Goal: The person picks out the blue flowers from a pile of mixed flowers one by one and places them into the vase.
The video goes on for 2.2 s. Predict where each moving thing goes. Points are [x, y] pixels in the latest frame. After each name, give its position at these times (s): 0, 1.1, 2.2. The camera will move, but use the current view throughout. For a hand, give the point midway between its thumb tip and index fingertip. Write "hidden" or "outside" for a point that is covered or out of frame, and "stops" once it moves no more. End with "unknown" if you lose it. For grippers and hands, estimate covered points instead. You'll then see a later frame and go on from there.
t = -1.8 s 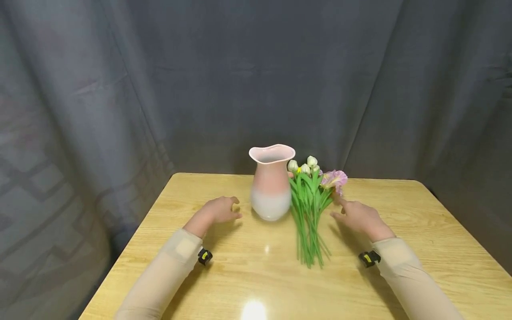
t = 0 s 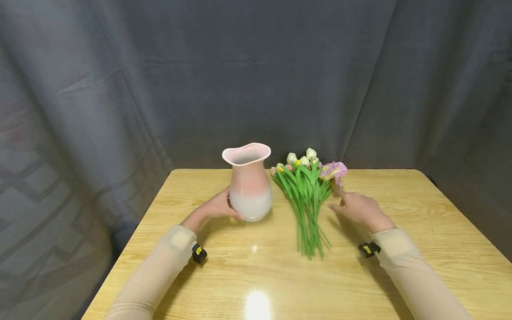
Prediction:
right hand: [334, 199] [333, 200] [309, 196]

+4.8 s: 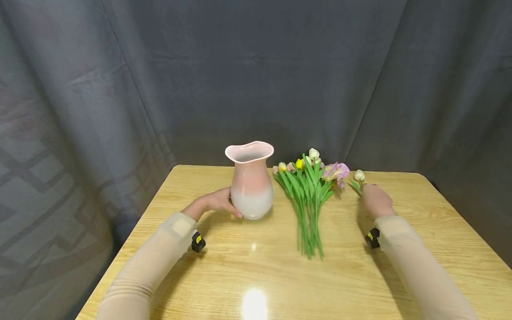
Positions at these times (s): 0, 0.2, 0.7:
right hand: [367, 195] [349, 183] unknown

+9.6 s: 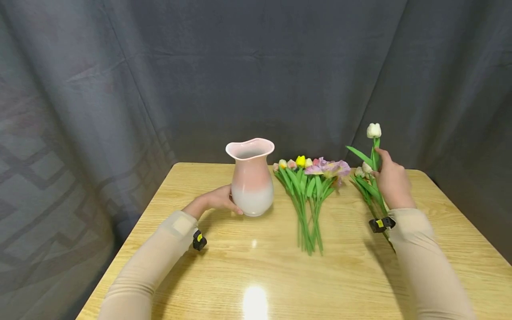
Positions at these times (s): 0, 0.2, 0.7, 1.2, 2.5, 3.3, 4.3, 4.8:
white tulip: [374, 131] [375, 147] [380, 172] [379, 174] [379, 174] hidden hidden hidden
large purple flower: [330, 168] [330, 168] [330, 168] [330, 168] [330, 169] [359, 136] [384, 166] [394, 177]
right hand: [380, 160] [385, 174] [396, 193] [397, 194] [325, 194] [359, 165] unknown

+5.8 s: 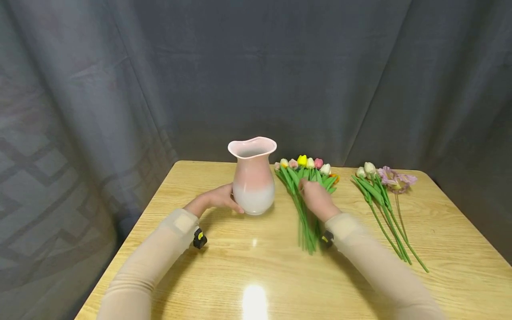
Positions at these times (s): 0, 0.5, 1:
pale pink tulip: [293, 164] [290, 163] [308, 137]
right hand: [306, 191] [303, 191] [321, 168]

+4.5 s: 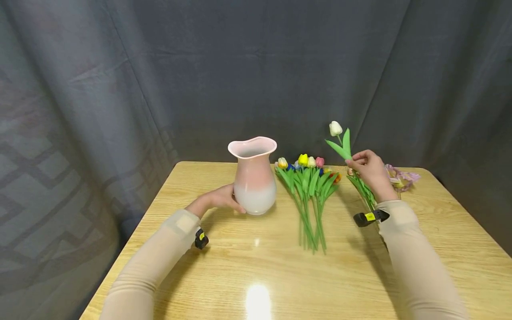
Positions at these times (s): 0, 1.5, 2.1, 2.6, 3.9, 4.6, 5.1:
white tulip: [335, 129] [359, 164] stops
yellow tulip: [303, 160] [303, 160] [303, 160] [303, 160] [379, 117] [389, 157] hidden
right hand: [356, 160] [367, 183] [313, 191] [310, 195] [379, 164] [409, 197] unknown

